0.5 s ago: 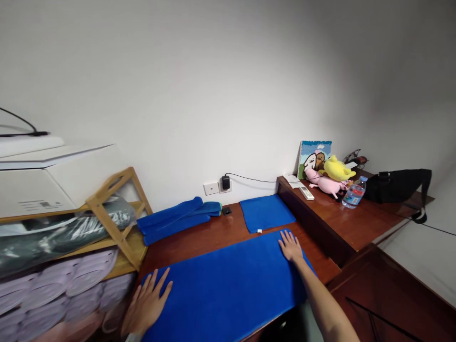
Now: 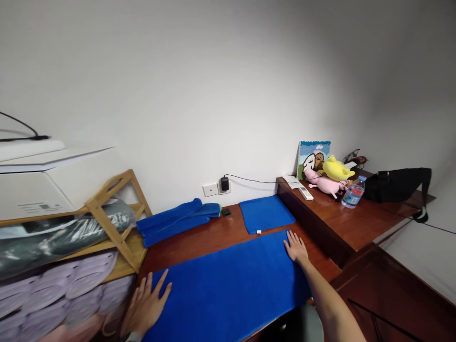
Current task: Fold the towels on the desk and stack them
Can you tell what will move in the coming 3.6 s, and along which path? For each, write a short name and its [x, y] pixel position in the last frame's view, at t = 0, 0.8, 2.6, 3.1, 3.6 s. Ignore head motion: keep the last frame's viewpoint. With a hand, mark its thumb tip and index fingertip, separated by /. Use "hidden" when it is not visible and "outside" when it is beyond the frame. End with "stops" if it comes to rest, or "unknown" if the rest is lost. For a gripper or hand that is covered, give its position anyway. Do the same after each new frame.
blue towel: [228, 286] [228, 286] [205, 316] [177, 335] outside
left hand: [166, 290]/[163, 273] [164, 281]/[161, 271] outside outside outside
right hand: [285, 240]/[288, 232] [285, 239]/[287, 232] [206, 235]/[204, 240] [148, 287]/[143, 289] [143, 291]/[136, 293]

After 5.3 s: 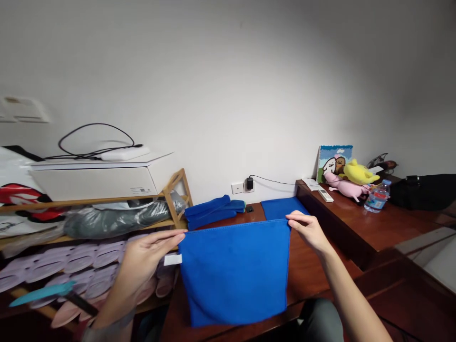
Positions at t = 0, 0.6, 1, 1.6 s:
left hand: [183, 235]/[181, 232] [222, 265]/[223, 258] [222, 298]/[218, 279] [229, 286]/[228, 269]
right hand: [289, 223]/[284, 218] [260, 256]/[257, 249] [261, 278]/[259, 263] [260, 278]/[261, 262]

